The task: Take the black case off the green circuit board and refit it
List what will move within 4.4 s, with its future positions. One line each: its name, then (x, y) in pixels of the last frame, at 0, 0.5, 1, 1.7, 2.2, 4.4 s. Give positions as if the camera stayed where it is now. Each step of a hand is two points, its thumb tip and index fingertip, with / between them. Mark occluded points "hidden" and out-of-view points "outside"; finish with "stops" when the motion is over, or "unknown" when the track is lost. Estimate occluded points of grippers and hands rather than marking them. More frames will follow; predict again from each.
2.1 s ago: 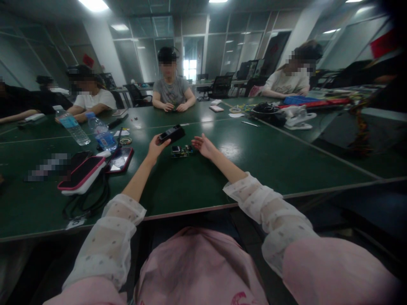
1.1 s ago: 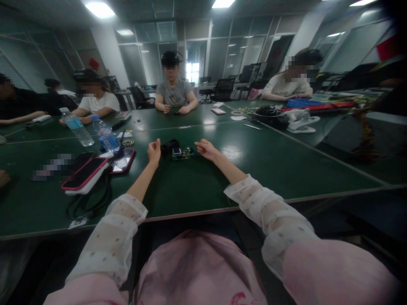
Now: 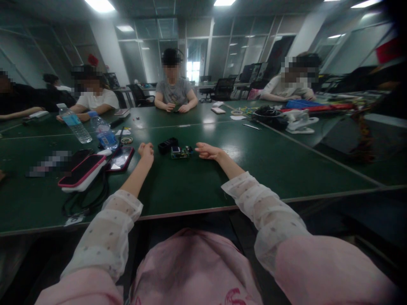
black plastic case: (168, 146) (168, 146) (168, 146) (168, 146) (168, 146) (177, 140)
left hand: (152, 145)/(145, 148) (156, 144)/(146, 146) (165, 156)/(155, 152) (166, 157)/(156, 153) (165, 156)/(156, 152) (178, 147)/(174, 136)
right hand: (196, 150)/(204, 147) (196, 153)/(203, 149) (196, 154)/(203, 149) (196, 151)/(202, 147) (193, 151)/(200, 147) (200, 131)/(191, 135)

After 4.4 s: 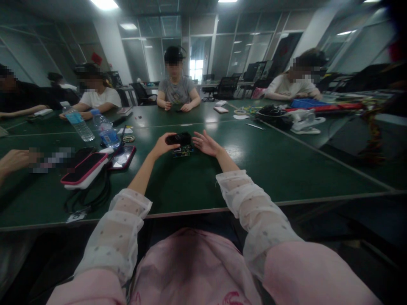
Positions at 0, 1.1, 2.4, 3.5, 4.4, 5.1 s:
left hand: (180, 146)/(177, 135) (180, 147)/(178, 138) (171, 140)/(175, 141) (171, 139)/(176, 142) (165, 139)/(160, 144) (164, 145)/(158, 146)
right hand: (202, 130)/(194, 134) (192, 143)/(188, 139) (189, 140)/(185, 139) (185, 148)/(186, 140) (195, 137)/(201, 141) (195, 143)/(201, 145)

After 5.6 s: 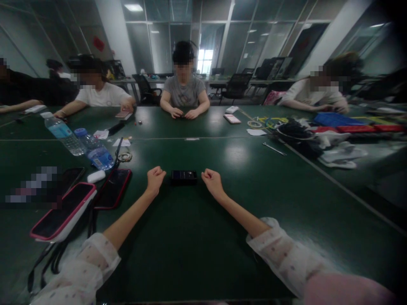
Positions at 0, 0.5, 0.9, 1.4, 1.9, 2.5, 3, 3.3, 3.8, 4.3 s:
left hand: (165, 174)/(157, 177) (167, 171)/(154, 172) (167, 175)/(155, 175) (167, 184)/(157, 178) (170, 177)/(162, 171) (170, 177)/(164, 170) (170, 175)/(164, 168) (171, 173)/(164, 167) (171, 175)/(165, 168) (162, 154)/(159, 163)
right hand: (203, 174)/(210, 179) (200, 175)/(211, 177) (210, 177)/(217, 174) (208, 181)/(215, 177) (201, 177)/(207, 172) (197, 172)/(203, 169) (196, 170)/(199, 167) (194, 167)/(198, 166) (195, 166)/(198, 166) (200, 162)/(200, 163)

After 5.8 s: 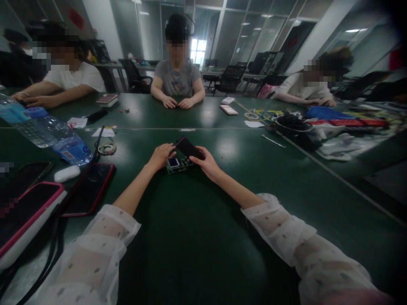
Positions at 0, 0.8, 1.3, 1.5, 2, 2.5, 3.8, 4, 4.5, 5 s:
black plastic case: (189, 150) (199, 150) (198, 148) (198, 148) (198, 148) (198, 148) (198, 148) (197, 149) (199, 144) (188, 154)
right hand: (190, 158)/(193, 148) (199, 155)/(206, 146) (189, 163)/(184, 149) (184, 168)/(179, 157) (184, 167)/(183, 158) (184, 167)/(182, 158) (191, 159)/(186, 151) (199, 152)/(200, 144) (202, 150)/(207, 141) (194, 160)/(194, 146)

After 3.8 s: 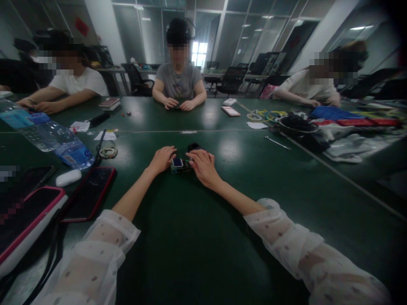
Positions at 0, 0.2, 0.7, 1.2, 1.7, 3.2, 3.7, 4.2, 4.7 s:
black plastic case: (197, 150) (198, 152) (200, 147) (188, 158) (182, 167) (187, 162) (189, 162) (202, 147) (203, 153)
right hand: (191, 162)/(186, 154) (200, 155)/(201, 146) (203, 153)/(208, 144) (195, 164)/(195, 150) (190, 176)/(186, 158) (194, 169)/(192, 153) (195, 168)/(195, 156) (204, 155)/(211, 145) (203, 158)/(215, 144)

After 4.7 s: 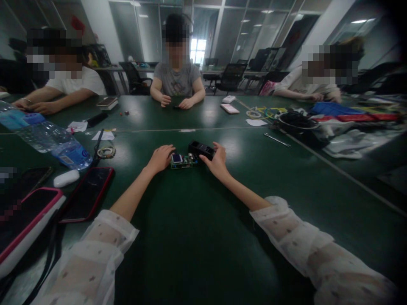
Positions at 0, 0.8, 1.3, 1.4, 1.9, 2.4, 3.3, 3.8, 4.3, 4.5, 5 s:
black plastic case: (202, 152) (202, 152) (202, 144) (198, 144) (186, 155) (184, 156) stops
right hand: (202, 156)/(213, 142) (204, 155)/(209, 145) (205, 152)/(211, 141) (202, 155)/(207, 141) (196, 162)/(195, 145) (197, 162)/(194, 145) (195, 164)/(194, 146) (192, 166)/(190, 150) stops

